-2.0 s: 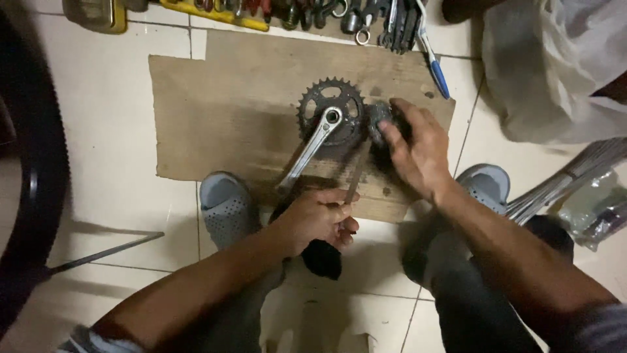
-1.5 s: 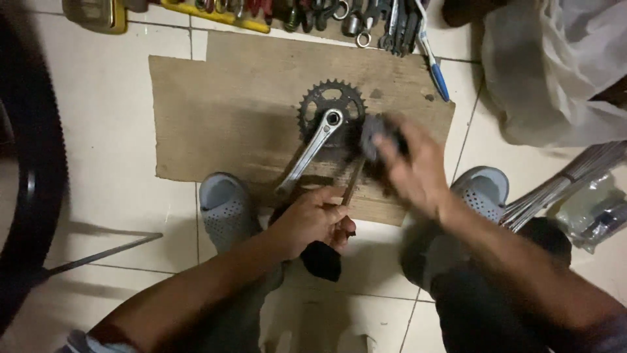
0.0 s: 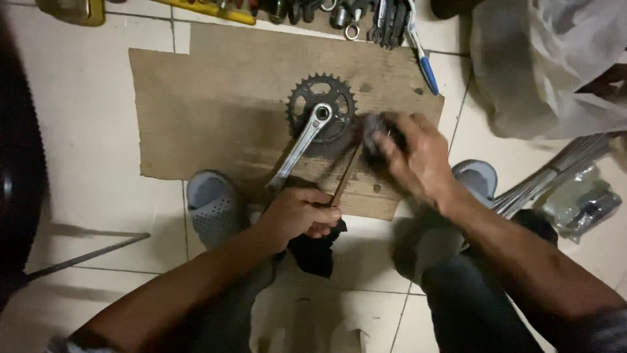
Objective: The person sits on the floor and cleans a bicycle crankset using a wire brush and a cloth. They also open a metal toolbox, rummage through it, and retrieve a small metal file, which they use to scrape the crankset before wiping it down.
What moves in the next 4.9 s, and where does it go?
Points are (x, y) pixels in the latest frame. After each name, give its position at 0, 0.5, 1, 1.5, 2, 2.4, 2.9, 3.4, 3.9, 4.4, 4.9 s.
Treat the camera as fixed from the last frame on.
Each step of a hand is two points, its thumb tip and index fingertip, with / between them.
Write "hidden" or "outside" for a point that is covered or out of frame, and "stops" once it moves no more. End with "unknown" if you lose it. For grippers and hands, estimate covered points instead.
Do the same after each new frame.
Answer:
steel wool scrubber: (378, 136) (420, 126) (434, 136) stops
flat metal file: (348, 175) (350, 166) (367, 128) (369, 98) (365, 166) (376, 141) (361, 99) (399, 130) (395, 147) (402, 107) (418, 101)
black cloth rag: (312, 245) (312, 245) (303, 247) (359, 181) (377, 100) (445, 65) (552, 125) (408, 134) (403, 140) (390, 145) (394, 139)
left hand: (346, 212)/(332, 199) (342, 211)/(327, 197) (343, 189)/(341, 180) (323, 187)/(327, 180) (362, 197)/(364, 200) (353, 202)/(354, 196) (350, 177)/(351, 173) (382, 200)/(383, 190) (373, 205)/(377, 191) (368, 185)/(375, 186) (375, 191)/(386, 202)
right hand: (372, 146)/(376, 127) (417, 135)/(432, 110) (324, 222)/(298, 216) (386, 216)/(382, 185) (395, 141)/(406, 119) (502, 69)/(507, 55) (527, 115)/(548, 86) (411, 88)/(435, 73) (416, 85)/(442, 83) (404, 126)/(396, 126) (425, 104)/(416, 100)

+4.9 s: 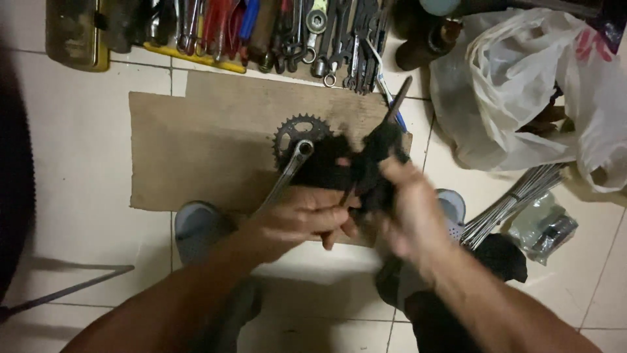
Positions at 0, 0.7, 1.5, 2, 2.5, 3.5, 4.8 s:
flat metal file: (379, 137) (376, 184) (371, 195) (371, 159) (380, 165) (356, 253) (362, 224)
black cloth rag: (361, 169) (364, 162) (376, 151) (348, 183) (352, 187) (342, 185) (325, 191)
left hand: (347, 214)/(358, 224) (343, 229)/(337, 240) (347, 223)/(340, 255) (337, 210)/(339, 242) (343, 227)/(346, 251) (321, 167)/(318, 178) (304, 166)/(302, 167)
right hand: (387, 139)/(381, 135) (391, 159)/(390, 137) (395, 137)/(402, 125) (351, 191)/(356, 177) (353, 182)/(364, 168) (345, 177)/(348, 140) (339, 236)/(346, 196)

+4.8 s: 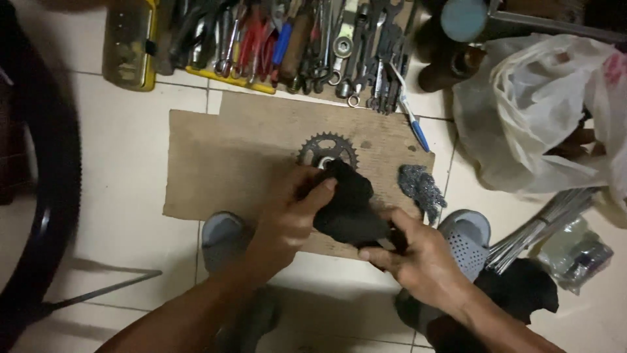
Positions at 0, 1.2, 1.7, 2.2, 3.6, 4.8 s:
flat metal file: (384, 242) (417, 208) (399, 179) (437, 142) outside hidden
black cloth rag: (348, 209) (316, 224) (355, 250) (372, 278) (360, 284) (355, 286)
left hand: (329, 184)/(326, 185) (320, 203)/(327, 192) (370, 244)/(367, 211) (389, 279)/(391, 269) (369, 294)/(372, 271) (364, 286)/(355, 264)
right hand: (361, 253)/(368, 214) (440, 229)/(427, 221) (398, 192)/(379, 195) (443, 148)/(425, 154) (554, 24)/(547, 22) (579, 42)/outside

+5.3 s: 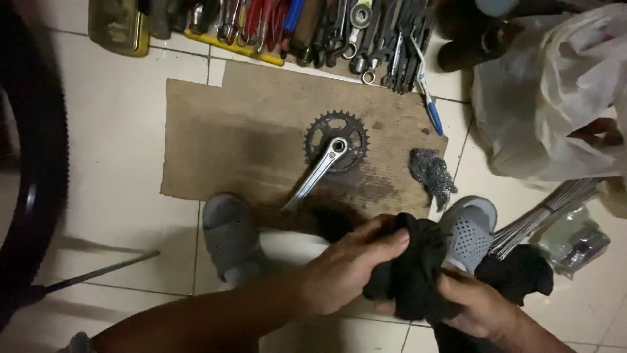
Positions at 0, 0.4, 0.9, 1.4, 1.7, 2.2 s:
black cloth rag: (411, 267) (521, 248) (516, 175) stops
blue and white toothbrush: (426, 92) (426, 92) (426, 92) (424, 66) (422, 76) (425, 55)
left hand: (405, 236)/(421, 228) (358, 214)/(348, 193) (315, 196)/(301, 188) (311, 194)/(295, 185) (306, 200)/(296, 193) (301, 207)/(294, 201)
right hand: (429, 282)/(409, 261) (559, 270)/(551, 237) (436, 163)/(437, 157) (422, 78)/(432, 73) (422, 95)/(429, 84) (421, 60)/(418, 60)

